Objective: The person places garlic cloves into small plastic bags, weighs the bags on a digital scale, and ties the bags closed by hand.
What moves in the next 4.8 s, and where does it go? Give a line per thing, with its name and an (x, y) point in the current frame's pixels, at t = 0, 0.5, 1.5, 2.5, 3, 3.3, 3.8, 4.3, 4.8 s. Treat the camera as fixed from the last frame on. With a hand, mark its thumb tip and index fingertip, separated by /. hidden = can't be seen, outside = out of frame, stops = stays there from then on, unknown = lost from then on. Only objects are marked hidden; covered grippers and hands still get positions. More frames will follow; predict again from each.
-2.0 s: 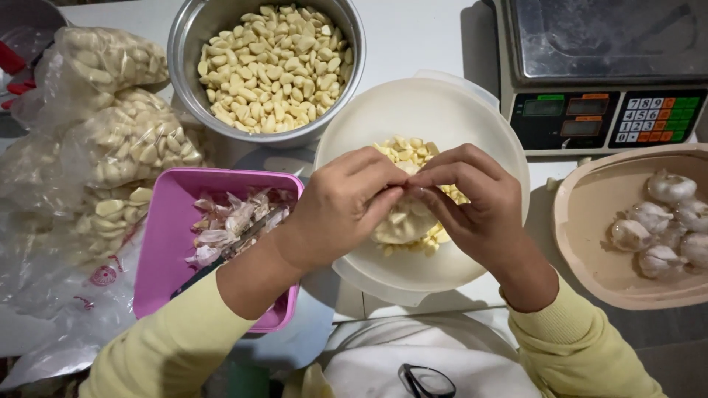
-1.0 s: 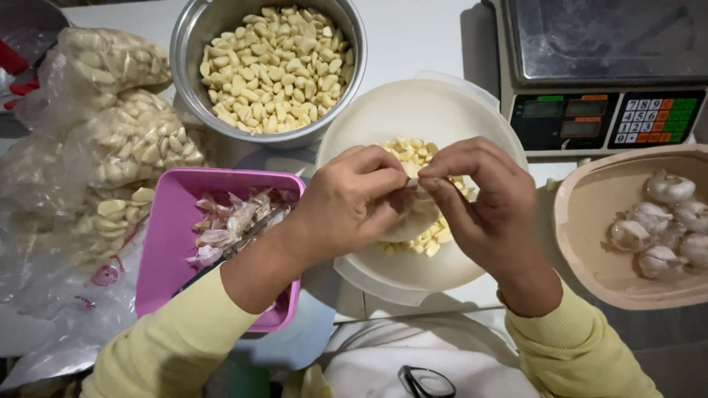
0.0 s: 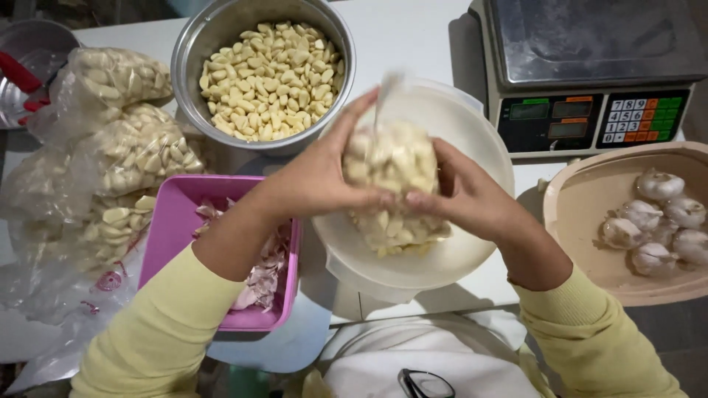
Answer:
small clear plastic bag of peeled garlic: (392, 177) (415, 158) outside (581, 1) (581, 1) (581, 1) outside outside outside
left hand: (394, 208)/(379, 90) (425, 189)/(373, 97) (323, 169)/(292, 96) (314, 166)/(294, 103) (312, 166)/(298, 104) (312, 168)/(301, 108) (313, 168)/(303, 117) (320, 170)/(310, 119) (325, 168)/(314, 119)
right hand: (404, 212)/(395, 149) (435, 151)/(396, 134) outside unknown

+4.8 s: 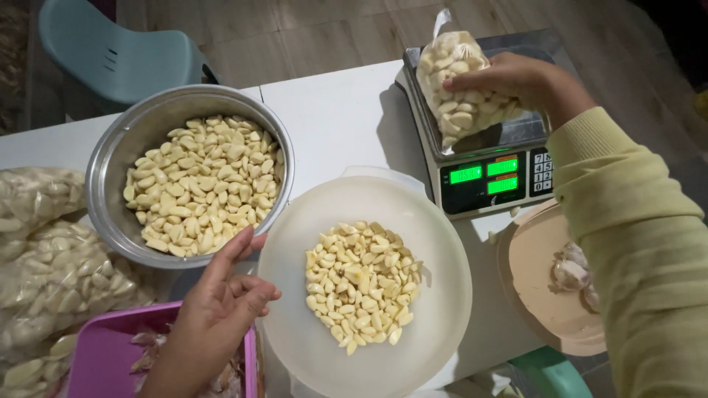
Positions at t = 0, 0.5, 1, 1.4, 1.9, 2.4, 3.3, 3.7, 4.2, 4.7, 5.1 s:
small clear plastic bag of peeled garlic: (462, 86) (427, 89) (333, 111) (340, 115) stops
clear plastic bag of peeled garlic with long neck: (38, 197) (38, 197) (38, 197) (38, 197) (38, 197) (38, 197) hidden hidden (364, 287) (364, 310) (344, 310)
left hand: (266, 289)/(249, 230) (269, 283)/(253, 226) (265, 288)/(250, 231) (264, 285)/(249, 227) (157, 290)/(117, 224) outside unknown
right hand: (450, 91)/(462, 99) (424, 84)/(427, 98) (323, 106)/(335, 114) (340, 113)/(355, 86) (351, 100)/(340, 74) (367, 354)/(316, 313) (420, 356)/(395, 315) (391, 345)/(361, 250) (342, 301)/(331, 281) (331, 304)/(310, 291) (323, 314)/(323, 302)

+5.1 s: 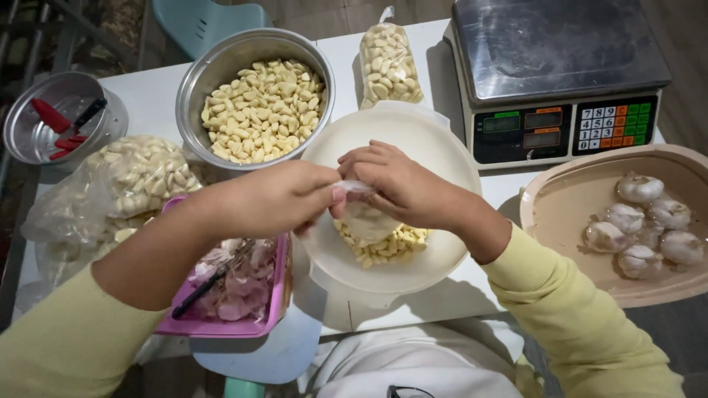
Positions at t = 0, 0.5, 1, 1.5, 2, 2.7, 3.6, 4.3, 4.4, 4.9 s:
clear plastic bag of peeled garlic with long neck: (370, 217) (369, 215) (372, 214) (374, 211) (371, 205) (374, 210) (381, 197) (379, 192) stops
left hand: (339, 187)/(341, 212) (354, 181)/(361, 162) (364, 179)/(367, 206) (337, 180)/(357, 197) (346, 153)/(355, 158) (365, 183)/(363, 184) (364, 183)/(358, 189) (382, 191)/(379, 189) (381, 192)/(380, 187) (379, 193)/(381, 180)
right hand: (348, 196)/(350, 194) (352, 189)/(352, 196) (381, 183)/(367, 193) (350, 180)/(347, 188) (355, 178)/(361, 177) (387, 200)/(388, 194) (379, 187)/(382, 195) stops

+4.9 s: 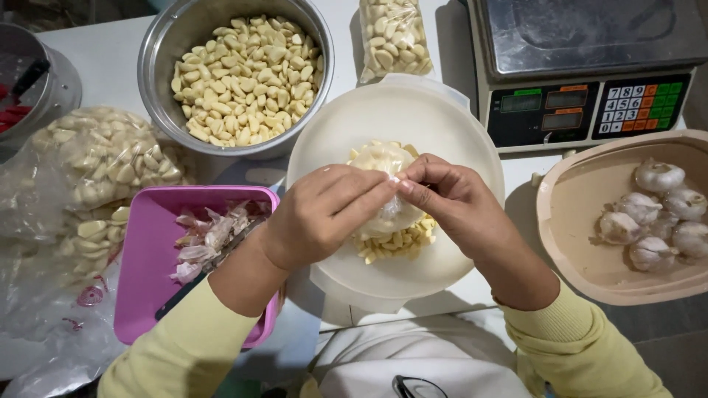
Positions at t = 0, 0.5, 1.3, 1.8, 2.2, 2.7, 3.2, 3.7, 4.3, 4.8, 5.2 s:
clear plastic bag of peeled garlic with long neck: (387, 190) (392, 189) (389, 190) (390, 191) (389, 197) (389, 195) (390, 195) (386, 193) (389, 195) (389, 194) (380, 208)
left hand: (394, 203)/(397, 186) (394, 201)/(399, 189) (395, 190)/(385, 189) (397, 188)/(389, 184) (391, 192)/(387, 190) (389, 184)/(385, 188) (387, 191)/(387, 188) (385, 184)/(384, 183) (388, 178)/(385, 184) (388, 183)/(393, 174) (376, 175)/(385, 171)
right hand: (391, 187)/(390, 198) (394, 191)/(390, 197) (396, 191)/(391, 191) (396, 196)/(392, 190) (396, 203)/(393, 192) (394, 203)/(398, 192) (398, 189)/(400, 183) (394, 186)/(395, 181) (397, 193)/(396, 187) (398, 175)/(391, 176) (399, 183)/(401, 164)

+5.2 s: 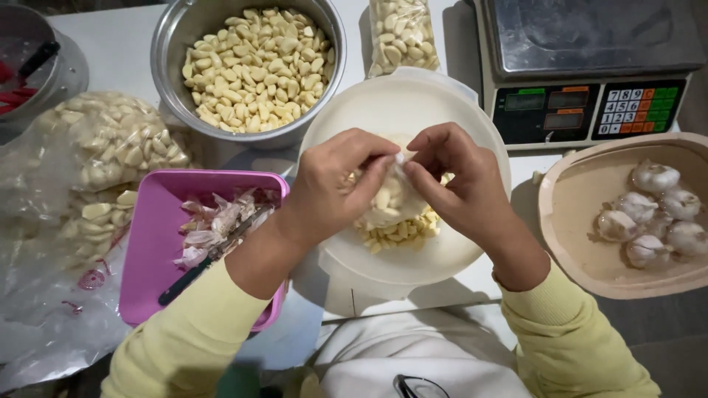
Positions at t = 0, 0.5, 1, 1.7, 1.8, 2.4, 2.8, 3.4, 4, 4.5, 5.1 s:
clear plastic bag of peeled garlic with long neck: (392, 190) (383, 208) (382, 215) (400, 196) (395, 196) (399, 191) (389, 199) stops
left hand: (390, 155)/(399, 152) (364, 141)/(376, 139) (396, 178)/(410, 137) (408, 179)/(429, 144) (401, 175)/(408, 139) (414, 186)/(409, 194) (390, 174)/(394, 157) (396, 173)/(445, 169) (392, 172)/(400, 161) (376, 178)/(412, 169) (408, 190)/(391, 211)
right hand: (410, 167)/(412, 148) (392, 181)/(395, 174) (375, 202)/(374, 184) (393, 175)/(365, 151) (386, 177)/(366, 167) (373, 190)/(350, 151) (370, 186)/(380, 187) (382, 172)/(364, 168) (379, 191)/(377, 187) (379, 177)/(367, 186) (388, 176)/(372, 174)

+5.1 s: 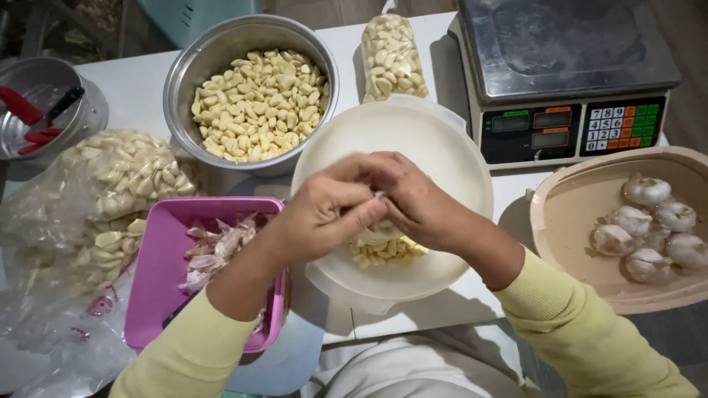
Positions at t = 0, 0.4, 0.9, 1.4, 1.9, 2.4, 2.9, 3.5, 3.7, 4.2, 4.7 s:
clear plastic bag of peeled garlic with long neck: (378, 218) (374, 212) (375, 211) (375, 210) (381, 212) (375, 213) (380, 207) (388, 199) stops
left hand: (388, 206)/(375, 227) (360, 180)/(360, 175) (377, 200)/(375, 205) (362, 173)/(359, 164) (360, 167)/(362, 176) (365, 175)/(374, 176) (376, 183)/(375, 187) (391, 198)/(391, 190) (390, 200)/(399, 185) (393, 199)/(393, 187) (385, 189)/(389, 176)
right hand: (373, 195)/(360, 193) (368, 193)/(367, 196) (369, 190)/(367, 186) (372, 182)/(369, 179) (363, 173)/(374, 184) (384, 194)/(388, 187) (383, 193)/(385, 200) (383, 181)/(382, 193) (387, 180)/(384, 191) (388, 179)/(383, 186) (386, 187)/(383, 188)

